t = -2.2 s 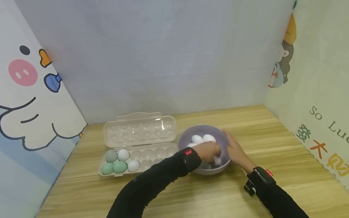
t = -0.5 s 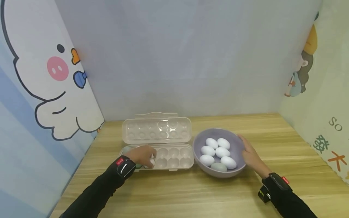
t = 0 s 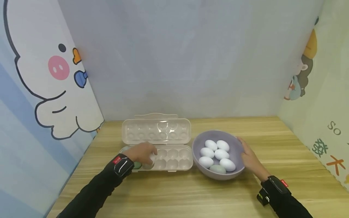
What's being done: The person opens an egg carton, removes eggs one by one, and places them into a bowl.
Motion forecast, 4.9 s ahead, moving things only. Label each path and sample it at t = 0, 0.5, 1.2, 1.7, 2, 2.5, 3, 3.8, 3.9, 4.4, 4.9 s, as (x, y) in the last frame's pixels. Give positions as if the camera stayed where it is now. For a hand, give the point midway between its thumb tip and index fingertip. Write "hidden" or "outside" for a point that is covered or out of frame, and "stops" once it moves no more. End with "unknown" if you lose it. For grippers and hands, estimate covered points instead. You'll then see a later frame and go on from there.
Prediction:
white egg: (152, 158) (171, 152) (193, 148) (210, 149) (214, 153) (216, 157) (216, 160) stops
left hand: (153, 156) (170, 152) (192, 148) (207, 148) (211, 150) (210, 153) (210, 156) (200, 151) (192, 149) (145, 145) (141, 149)

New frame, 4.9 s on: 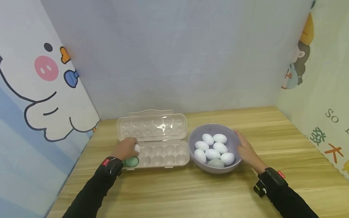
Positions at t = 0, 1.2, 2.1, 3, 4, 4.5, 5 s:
white egg: (136, 149) (155, 141) (184, 134) (202, 137) hidden hidden hidden
left hand: (138, 147) (154, 141) (183, 134) (199, 136) (207, 141) (208, 143) (206, 140)

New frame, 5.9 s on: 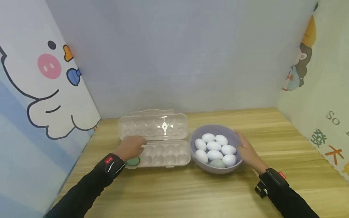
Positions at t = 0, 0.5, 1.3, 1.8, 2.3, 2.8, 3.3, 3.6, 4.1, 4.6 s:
green egg: (133, 161) (135, 160) (133, 150) (134, 145) (152, 138) (174, 135) (202, 139) (208, 143) (207, 147) (206, 146)
left hand: (145, 145) (135, 158) (135, 149) (137, 143) (152, 137) (172, 135) (199, 138) (205, 141) (204, 145) (197, 139)

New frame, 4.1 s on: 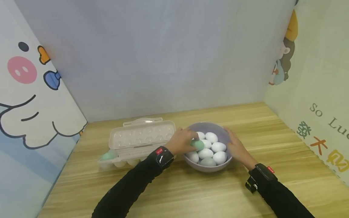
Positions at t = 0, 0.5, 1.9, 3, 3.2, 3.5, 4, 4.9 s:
green egg: (109, 156) (109, 156) (107, 155) (130, 129) (141, 125) (161, 122) (189, 121) (209, 137)
left hand: (194, 144) (187, 139) (108, 157) (133, 127) (144, 123) (162, 121) (190, 122) (206, 135)

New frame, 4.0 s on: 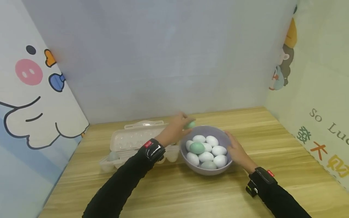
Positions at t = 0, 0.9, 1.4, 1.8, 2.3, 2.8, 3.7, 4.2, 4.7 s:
green egg: (190, 124) (210, 140) (209, 139) stops
grey-green egg: (113, 156) (113, 156) (113, 156) (113, 156) hidden hidden (117, 144) (136, 138) (157, 134)
left hand: (191, 124) (207, 138) (205, 137) (178, 129) (119, 150) (115, 154) (120, 142) (139, 136) (159, 134)

